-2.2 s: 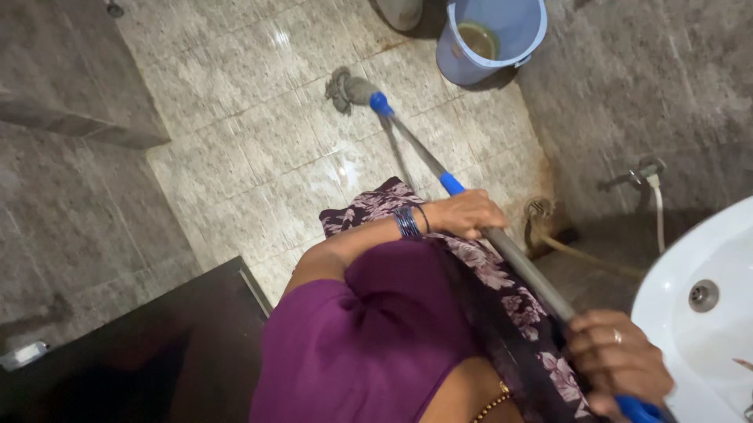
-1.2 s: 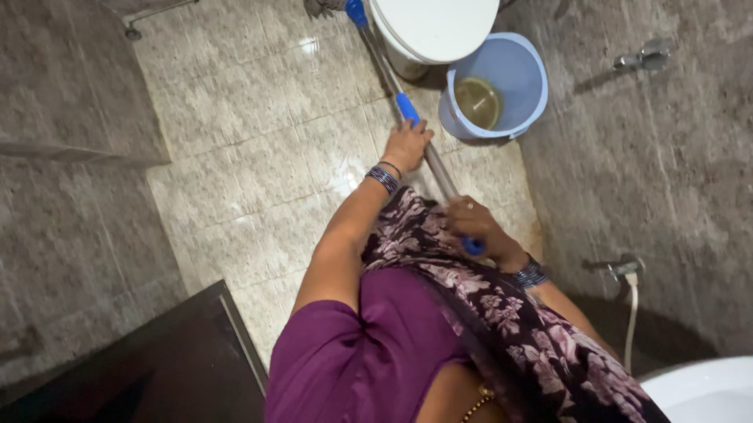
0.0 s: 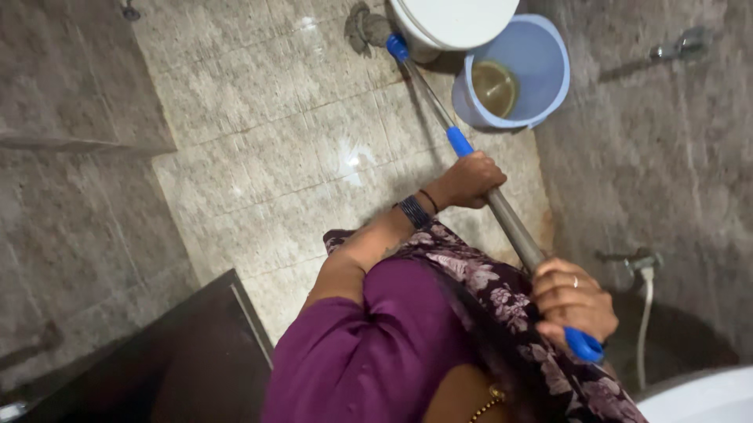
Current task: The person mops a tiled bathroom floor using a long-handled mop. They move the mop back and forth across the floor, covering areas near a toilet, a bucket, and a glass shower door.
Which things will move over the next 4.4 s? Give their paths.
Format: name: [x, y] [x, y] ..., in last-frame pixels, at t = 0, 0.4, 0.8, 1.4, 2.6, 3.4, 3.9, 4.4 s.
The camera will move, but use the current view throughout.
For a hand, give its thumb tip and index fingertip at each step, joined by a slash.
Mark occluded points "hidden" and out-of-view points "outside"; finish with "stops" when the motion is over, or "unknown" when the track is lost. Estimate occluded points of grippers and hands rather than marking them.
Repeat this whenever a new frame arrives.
long-handled mop with blue fittings: [459, 142] [405, 80] [419, 115] [481, 257] [386, 113] [485, 234] [453, 154] [415, 102]
left hand: [486, 195]/[489, 188] [427, 129]/[434, 120] [447, 163]/[451, 152] [532, 304]/[545, 305] [403, 156]/[410, 140] [474, 288]/[484, 280] [445, 194]/[439, 188] [409, 139]/[403, 131]
right hand: [533, 325]/[542, 315] [446, 215]/[456, 213] [502, 252]/[504, 246] outside [437, 233]/[441, 228] outside [494, 331]/[512, 328] [430, 232]/[450, 236]

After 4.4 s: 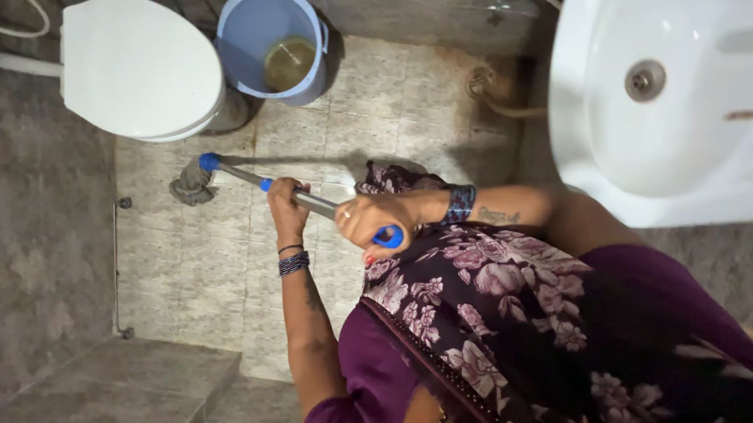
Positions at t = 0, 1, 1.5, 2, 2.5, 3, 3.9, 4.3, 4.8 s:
long-handled mop with blue fittings: [267, 186] [426, 227] [309, 200] [257, 210] [403, 244] [437, 242] [313, 183] [420, 219] [547, 268]
left hand: [309, 185]/[299, 187] [489, 233]/[488, 228] [367, 203]/[363, 198] [299, 213]/[295, 202] [462, 237]/[459, 228] [499, 262]/[497, 242] [356, 195]/[351, 176] [475, 223]/[470, 207] [608, 283]/[620, 249]
right hand: [366, 264]/[386, 240] [721, 347]/[718, 314] [472, 278]/[474, 267] [353, 269]/[367, 256] [676, 335]/[689, 321] outside [405, 251]/[417, 242] [635, 322]/[642, 320] outside

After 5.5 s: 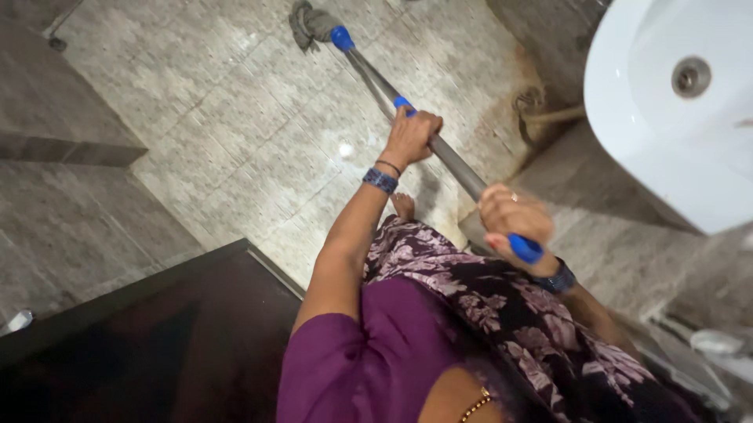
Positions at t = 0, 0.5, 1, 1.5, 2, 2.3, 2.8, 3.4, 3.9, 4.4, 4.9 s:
long-handled mop with blue fittings: [404, 107] [336, 93] [329, 199] [339, 200] [280, 105] [263, 95] [328, 186] [319, 203] [247, 134] [262, 140] [331, 194]
left hand: [428, 139]/[433, 133] [377, 156]/[369, 136] [357, 275]/[346, 266] [386, 251]/[370, 261] [323, 165]/[316, 160] [319, 149]/[311, 149] [420, 220]/[405, 226] [412, 218]/[392, 223] [324, 146]/[314, 147] [330, 158]/[318, 155] [421, 208]/[410, 202]
right hand: [483, 236]/[490, 235] [352, 214]/[375, 200] [342, 331]/[313, 322] [381, 366]/[374, 343] [310, 221]/[310, 209] [303, 226]/[304, 207] [437, 374]/[452, 324] [465, 358]/[485, 322] [338, 210]/[351, 195] [356, 226]/[360, 206] [463, 301]/[467, 274]

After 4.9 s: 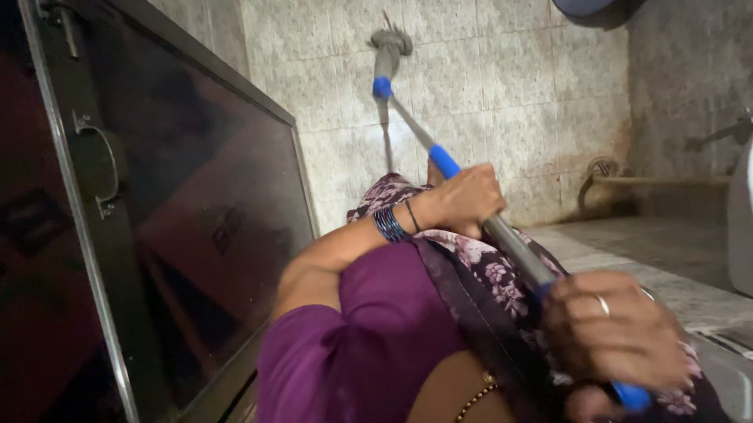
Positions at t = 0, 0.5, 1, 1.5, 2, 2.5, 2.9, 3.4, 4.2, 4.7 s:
long-handled mop with blue fittings: [445, 162] [425, 149] [395, 83] [387, 76] [448, 202] [408, 121] [380, 23] [427, 1] [417, 107] [376, 30]
left hand: [487, 226]/[483, 215] [483, 215]/[465, 201] [454, 135]/[436, 130] [422, 130]/[424, 119] [514, 256]/[505, 247] [454, 178]/[451, 166] [516, 171]/[514, 168] [580, 274]/[583, 264] [482, 149]/[475, 148] [411, 78]/[415, 76]
right hand: [584, 410]/[570, 367] [536, 379]/[567, 347] [463, 249]/[491, 237] [435, 221]/[452, 210] [626, 401]/[633, 406] [517, 286]/[552, 269] [485, 96]/[495, 94] [551, 36]/[549, 41] [531, 295]/[532, 273] [426, 163]/[438, 159]

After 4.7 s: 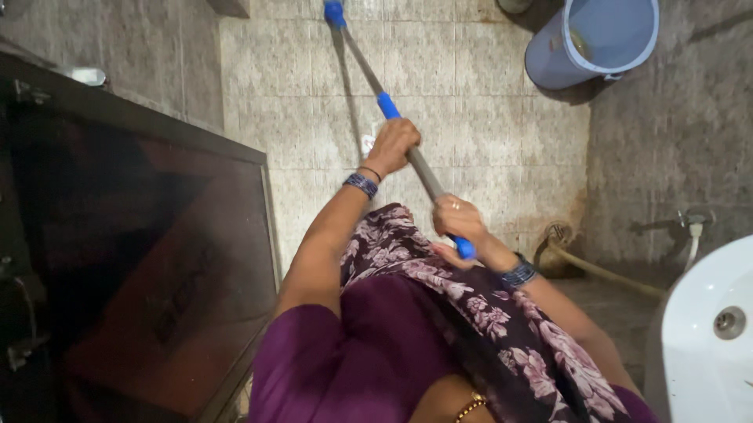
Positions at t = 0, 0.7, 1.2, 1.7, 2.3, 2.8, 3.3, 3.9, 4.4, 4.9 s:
long-handled mop with blue fittings: [388, 108] [416, 205] [431, 272] [403, 194] [359, 102] [445, 184] [448, 227] [394, 88] [391, 97] [407, 195]
left hand: [412, 145]/[416, 144] [440, 238]/[443, 232] [476, 320]/[467, 307] [450, 241]/[434, 232] [380, 140]/[383, 133] [478, 228]/[479, 218] [503, 278]/[491, 269] [421, 138]/[421, 135] [403, 142]/[410, 130] [438, 233]/[438, 226]
right hand: [433, 239]/[443, 235] outside/[508, 388] outside [499, 399]/[538, 377] [396, 240]/[405, 230] [573, 403]/[579, 381] outside [447, 222]/[460, 228] [415, 246]/[421, 234] [472, 422]/[477, 390]

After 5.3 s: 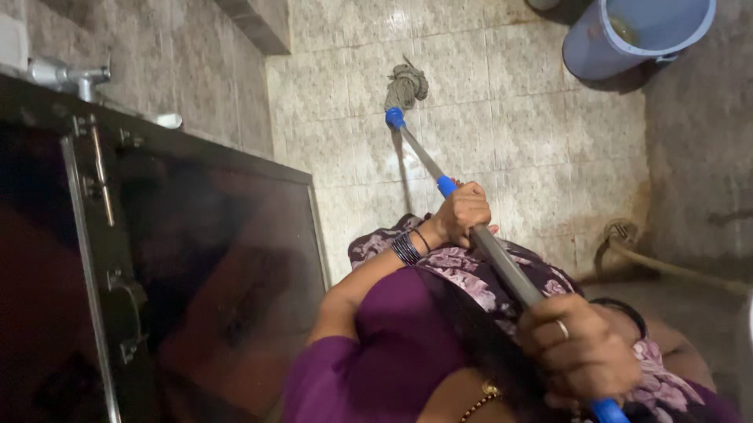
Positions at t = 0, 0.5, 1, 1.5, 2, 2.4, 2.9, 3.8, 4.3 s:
long-handled mop with blue fittings: [447, 187] [426, 114] [390, 105] [443, 177] [447, 187] [411, 115] [391, 109] [457, 217] [411, 133]
left hand: [495, 230]/[476, 225] [470, 157]/[454, 163] [411, 147]/[411, 137] [492, 218]/[471, 209] [500, 230]/[480, 226] [450, 157]/[440, 155] [409, 149]/[413, 138] [520, 258]/[510, 249] [466, 171]/[447, 170]
right hand: [555, 403]/[564, 378] [503, 265]/[522, 261] [428, 242]/[430, 229] [521, 369]/[530, 344] [579, 407]/[602, 384] [479, 271]/[474, 259] [432, 242]/[429, 237] outside/[677, 415] [505, 283]/[518, 274]

